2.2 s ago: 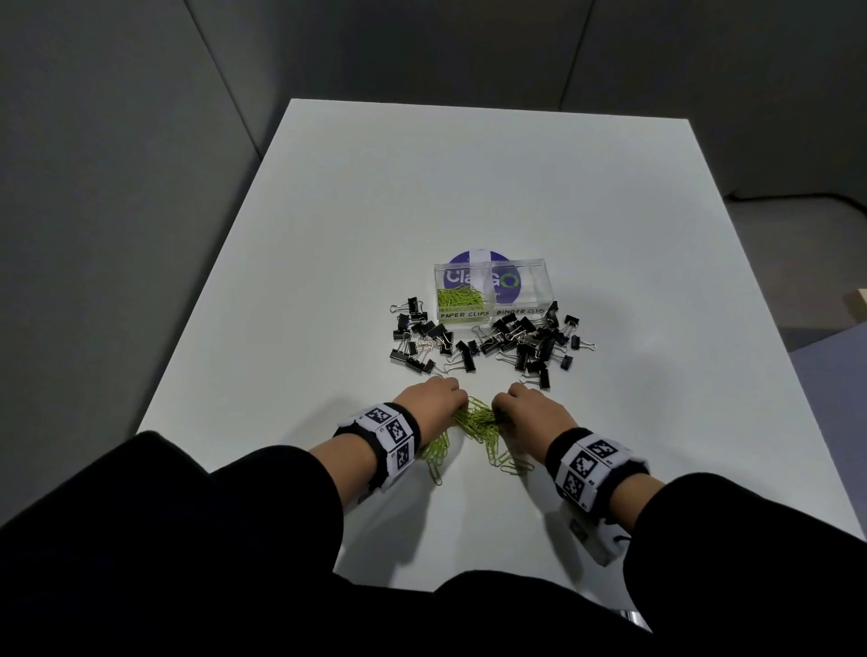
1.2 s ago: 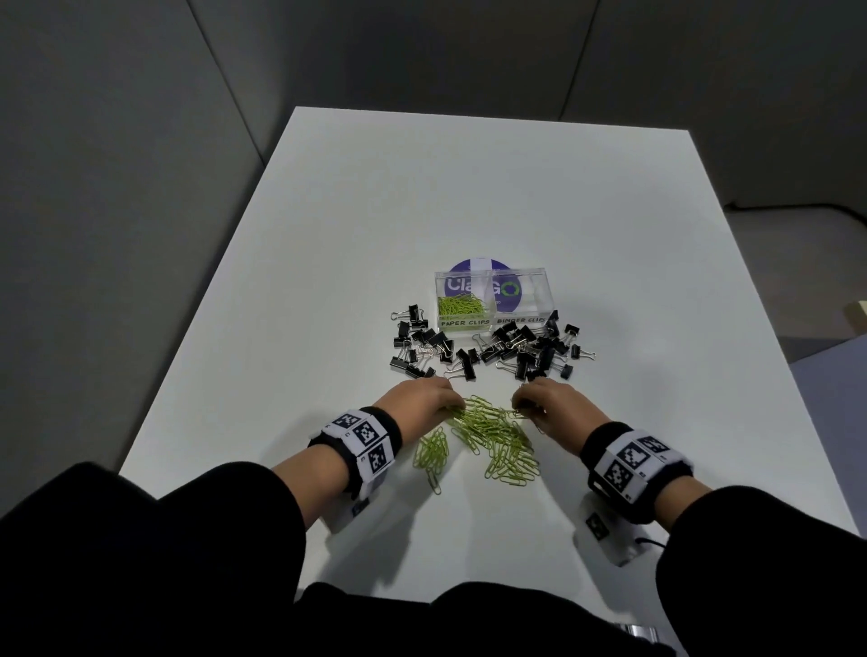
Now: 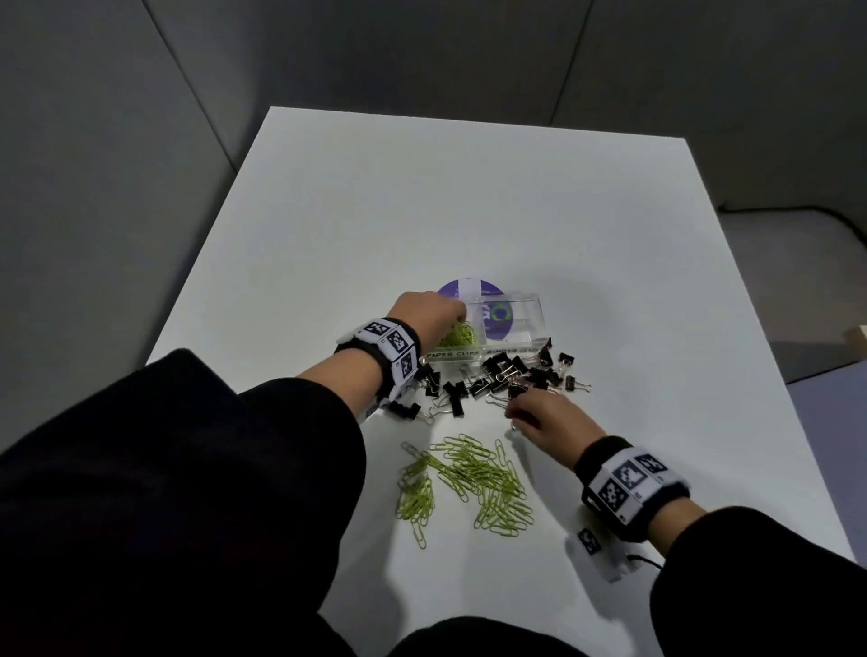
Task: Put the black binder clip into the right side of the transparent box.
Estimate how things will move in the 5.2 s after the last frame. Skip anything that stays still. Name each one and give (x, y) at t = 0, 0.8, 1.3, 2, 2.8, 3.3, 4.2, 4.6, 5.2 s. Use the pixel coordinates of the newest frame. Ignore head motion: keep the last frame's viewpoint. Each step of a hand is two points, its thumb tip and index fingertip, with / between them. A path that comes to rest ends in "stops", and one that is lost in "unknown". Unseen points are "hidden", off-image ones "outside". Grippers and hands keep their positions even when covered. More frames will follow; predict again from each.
left hand: (450, 320)/(463, 310) (436, 526)/(465, 454) (433, 509)/(449, 435) (451, 495)/(456, 442) (435, 450)/(449, 442) (429, 445)/(445, 434) (425, 358)/(438, 349) (434, 285)/(445, 279) (439, 329)/(473, 324)
right hand: (509, 418)/(504, 413) (486, 535)/(480, 447) (477, 508)/(482, 455) (471, 492)/(474, 451) (492, 464)/(490, 450) (503, 449)/(492, 448) (508, 332)/(500, 326) (460, 314)/(449, 311) (513, 389)/(500, 386)

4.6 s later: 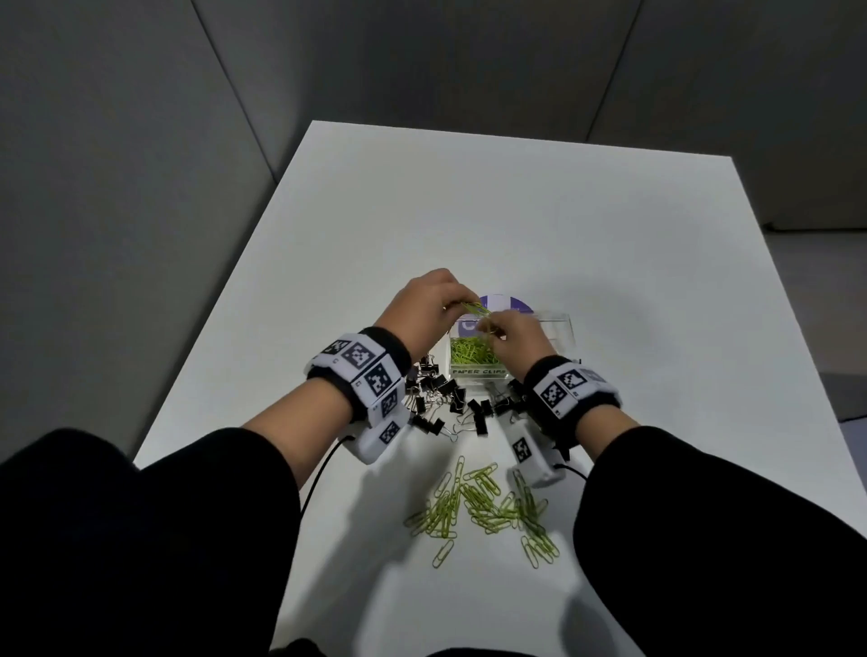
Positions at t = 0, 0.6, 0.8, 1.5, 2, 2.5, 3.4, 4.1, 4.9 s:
green paper clips: (481, 508) (481, 508) (481, 508) (487, 506) (488, 503) (483, 499) (480, 480) (473, 485) (473, 485)
left hand: (464, 303)/(475, 297) (466, 347)/(501, 342) (484, 383)/(495, 384) (457, 547)/(461, 468) (458, 523)/(465, 468) (458, 500)/(466, 463) (457, 473)/(464, 466) (475, 403)/(481, 397) (485, 315)/(492, 312)
right hand: (488, 332)/(478, 328) (541, 412)/(527, 408) (530, 460)/(529, 450) (520, 540)/(536, 486) (511, 520)/(521, 500) (474, 541)/(498, 478) (500, 472)/(498, 457) (522, 421)/(515, 408) (508, 346)/(501, 344)

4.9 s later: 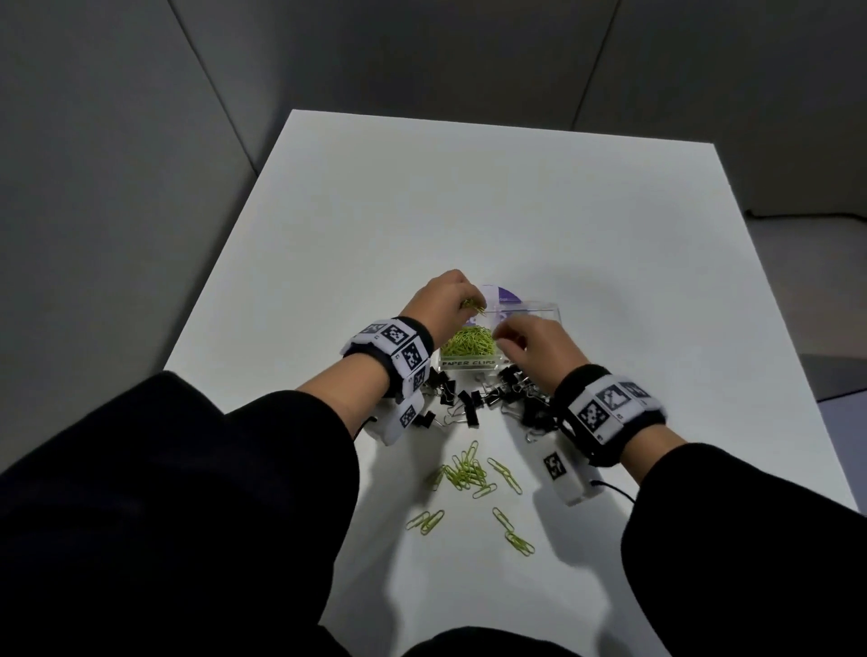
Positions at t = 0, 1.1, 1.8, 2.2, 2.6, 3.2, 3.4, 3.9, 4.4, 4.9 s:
green paper clips: (466, 474) (478, 492) (470, 489) (460, 481) stops
left hand: (473, 305)/(480, 302) (462, 504)/(474, 468) (448, 477)/(465, 446) (446, 484)/(450, 448) (426, 482)/(435, 454) (430, 460)/(429, 455) (426, 449)/(436, 441) (420, 445)/(397, 467) (425, 474)/(416, 454) (420, 460)/(422, 460)
right hand: (497, 336)/(490, 334) (492, 517)/(495, 487) (522, 508)/(528, 497) (526, 504)/(530, 504) (524, 499)/(528, 495) (534, 484)/(533, 476) (557, 471)/(536, 470) (516, 498)/(520, 498) (530, 484)/(525, 475) (487, 523)/(497, 521)

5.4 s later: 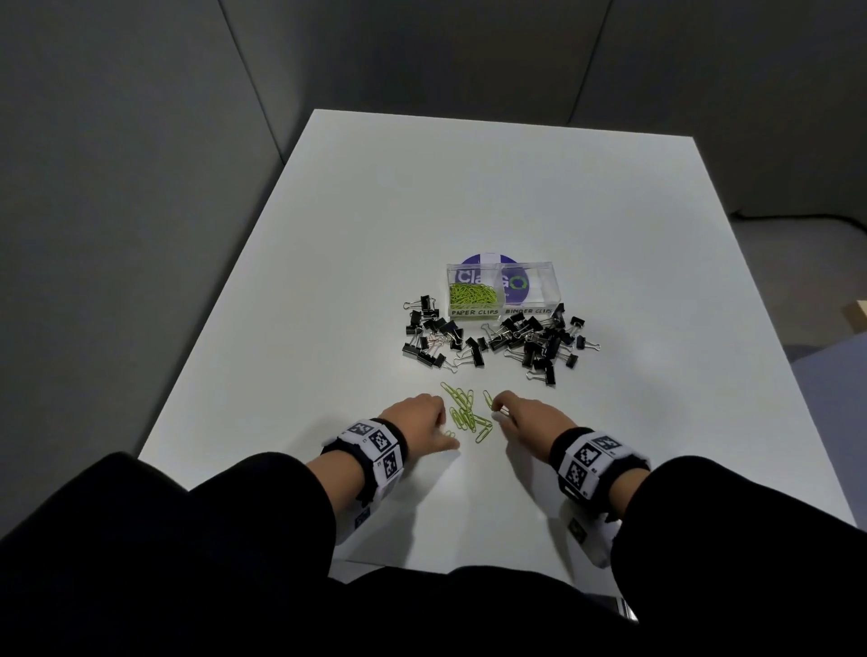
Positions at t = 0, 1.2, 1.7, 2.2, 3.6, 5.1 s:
left hand: (454, 433)/(439, 420) (431, 390)/(436, 392) (455, 374)/(448, 382) (459, 388)/(456, 384) (429, 379)/(425, 387) (461, 412)/(453, 391)
right hand: (498, 411)/(499, 408) (506, 392)/(506, 386) (508, 387)/(508, 397) (519, 388)/(518, 401) (474, 390)/(482, 394) (497, 400)/(495, 398)

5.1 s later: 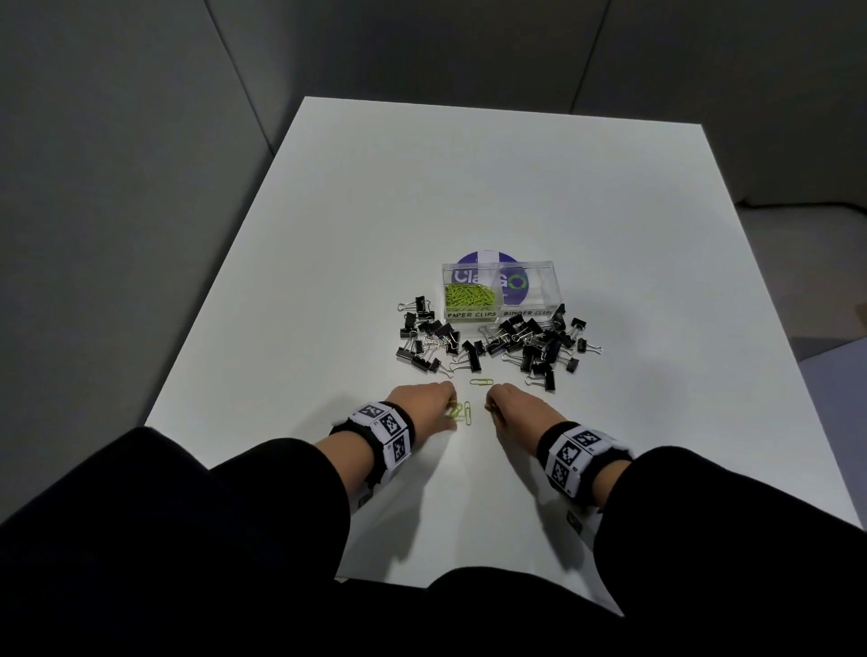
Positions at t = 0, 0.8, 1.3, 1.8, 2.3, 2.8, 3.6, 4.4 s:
green paper clips: (461, 409) (482, 409) (482, 409) (482, 409) (471, 414) (474, 411) (467, 402) (475, 412)
left hand: (458, 419)/(449, 397) (457, 390)/(445, 395) (453, 388)/(453, 387) (460, 385)/(449, 393) (461, 408)/(456, 405) (457, 401)/(455, 400) (449, 401)/(450, 396) (448, 419)/(457, 420)
right hand: (495, 407)/(492, 404) (530, 397)/(531, 407) (514, 411)/(519, 411) (494, 387)/(487, 387) (483, 388)/(491, 379) (514, 407)/(523, 413) (502, 401)/(515, 411) (479, 411)/(488, 399)

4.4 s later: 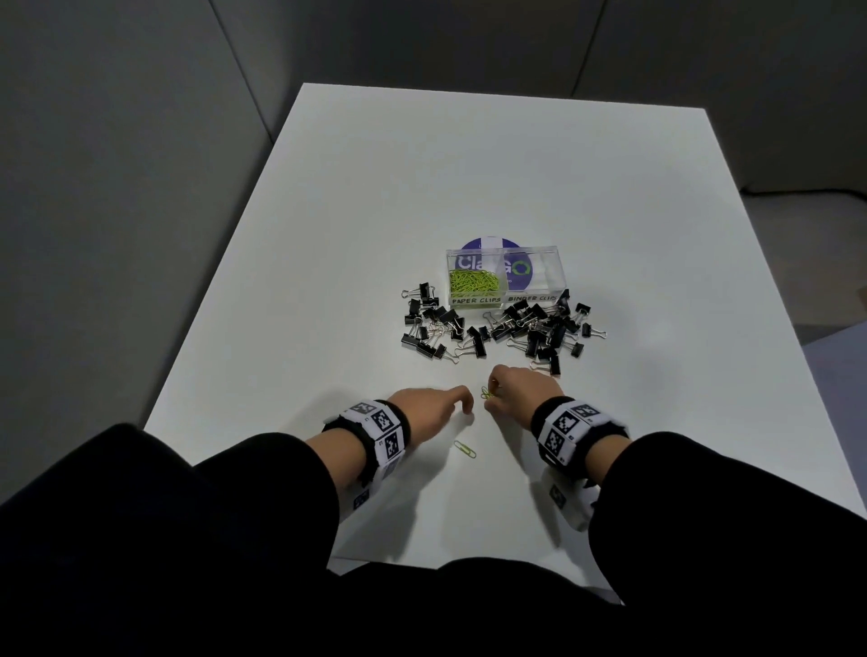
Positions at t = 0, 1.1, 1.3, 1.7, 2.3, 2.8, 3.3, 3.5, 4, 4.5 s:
green paper clips: (481, 397) (467, 272) (466, 275) (480, 279) stops
pile of black binder clips: (500, 328) (500, 328) (500, 328) (500, 328) (504, 326) (506, 352) (506, 370) (503, 375) (492, 377) (503, 380)
left hand: (455, 404)/(464, 405) (450, 269)/(438, 271) (448, 257)/(437, 259) (486, 265)/(485, 262) (446, 301)/(434, 269) (462, 339)/(454, 307) (479, 370)/(462, 323) (452, 399)/(441, 336) (453, 379)/(452, 339) (484, 340)/(481, 330)
right hand: (485, 396)/(494, 384) (487, 254)/(481, 256) (469, 267)/(471, 265) (549, 250)/(537, 252) (559, 335)/(570, 308) (545, 337)/(551, 313) (531, 367)/(541, 324) (556, 408)/(564, 354) (527, 361)/(502, 331) (510, 347)/(507, 339)

